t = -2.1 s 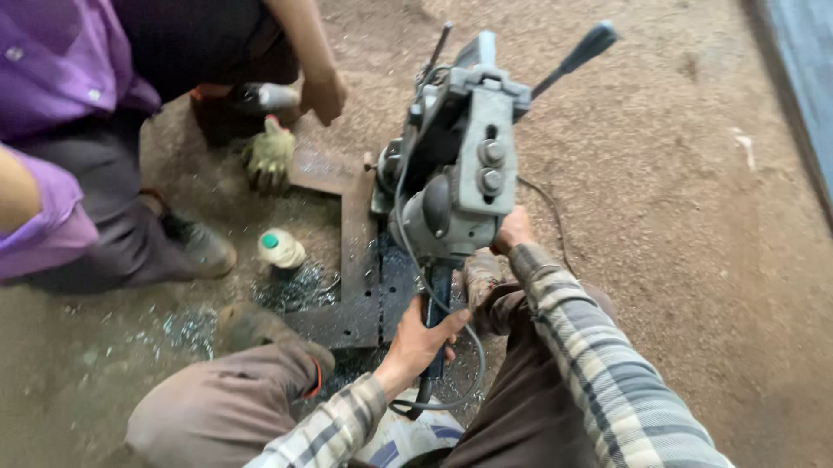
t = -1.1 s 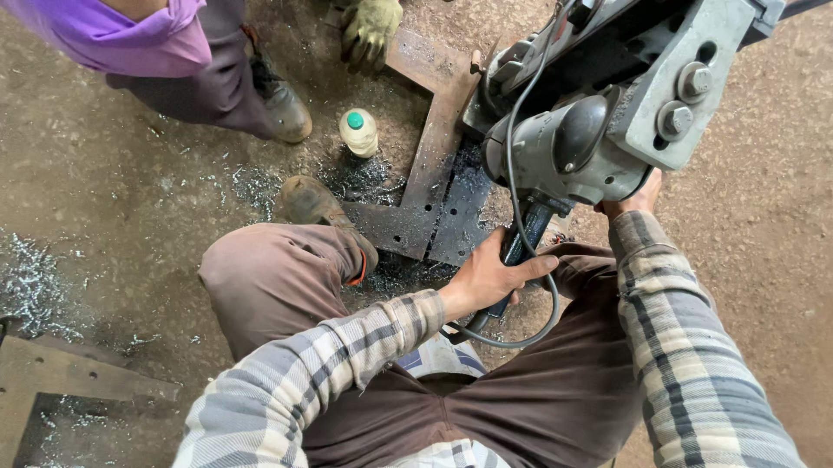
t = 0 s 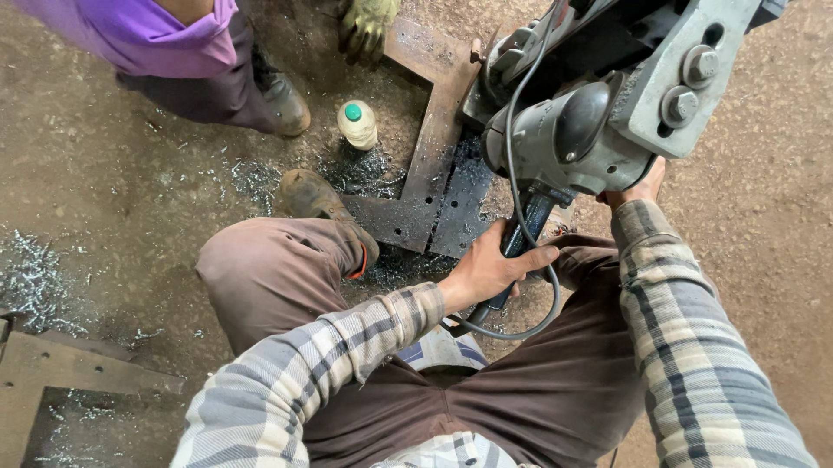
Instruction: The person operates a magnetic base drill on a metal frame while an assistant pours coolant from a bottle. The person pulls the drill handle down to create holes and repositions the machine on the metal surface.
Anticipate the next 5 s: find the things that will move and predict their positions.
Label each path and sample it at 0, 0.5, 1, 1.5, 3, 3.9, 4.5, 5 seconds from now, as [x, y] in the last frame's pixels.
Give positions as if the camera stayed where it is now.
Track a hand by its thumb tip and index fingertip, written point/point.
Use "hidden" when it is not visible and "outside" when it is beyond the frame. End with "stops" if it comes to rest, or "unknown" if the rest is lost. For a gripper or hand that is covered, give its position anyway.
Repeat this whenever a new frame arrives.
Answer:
right hand: [637, 136]/[622, 134] [606, 144]/[614, 137] [610, 144]/[614, 139] [616, 142]/[616, 136] [612, 140]/[617, 134] [631, 137]/[625, 136] [650, 135]/[629, 129] [629, 136]/[624, 131]

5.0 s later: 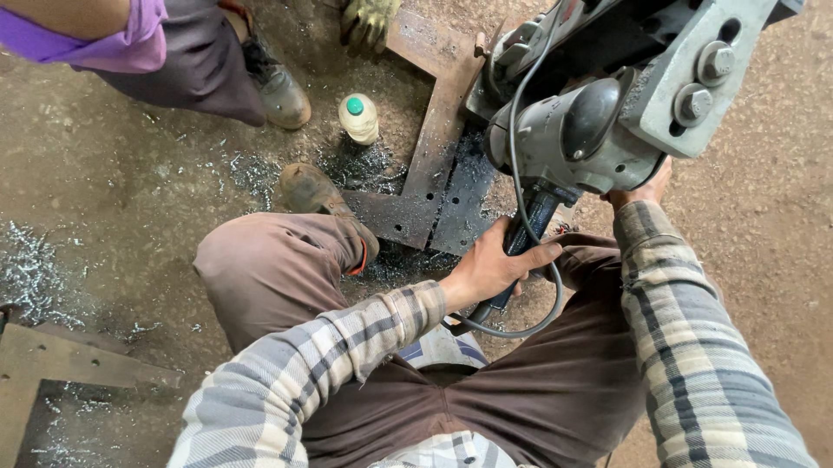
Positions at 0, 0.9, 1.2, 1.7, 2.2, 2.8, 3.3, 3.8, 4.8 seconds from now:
right hand: [638, 131]/[633, 126] [614, 146]/[629, 139] [613, 143]/[624, 136] [609, 147]/[626, 137] [615, 145]/[627, 141] [633, 138]/[628, 136] [623, 139]/[626, 133] [628, 136]/[629, 128] [619, 142]/[627, 133]

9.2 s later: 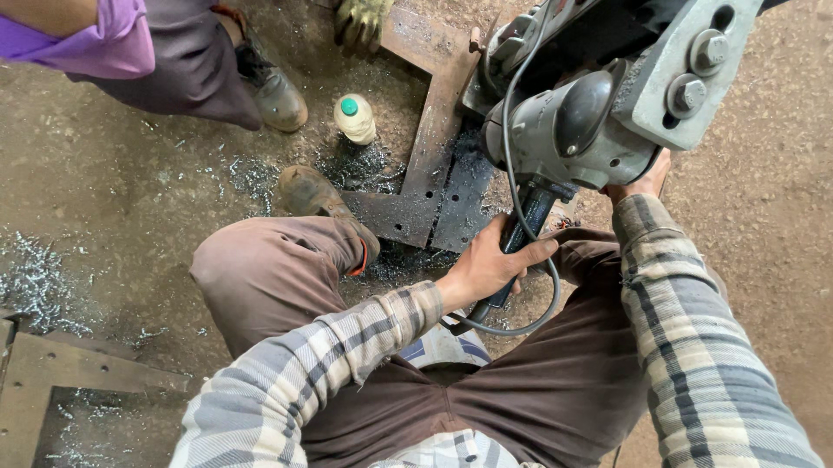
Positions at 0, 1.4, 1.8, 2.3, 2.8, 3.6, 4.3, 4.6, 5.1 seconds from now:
right hand: [609, 140]/[623, 130] [612, 140]/[621, 131] [618, 137]/[625, 131] [634, 128]/[629, 120] [621, 132]/[625, 123] [607, 139]/[624, 124] [642, 127]/[631, 120] stops

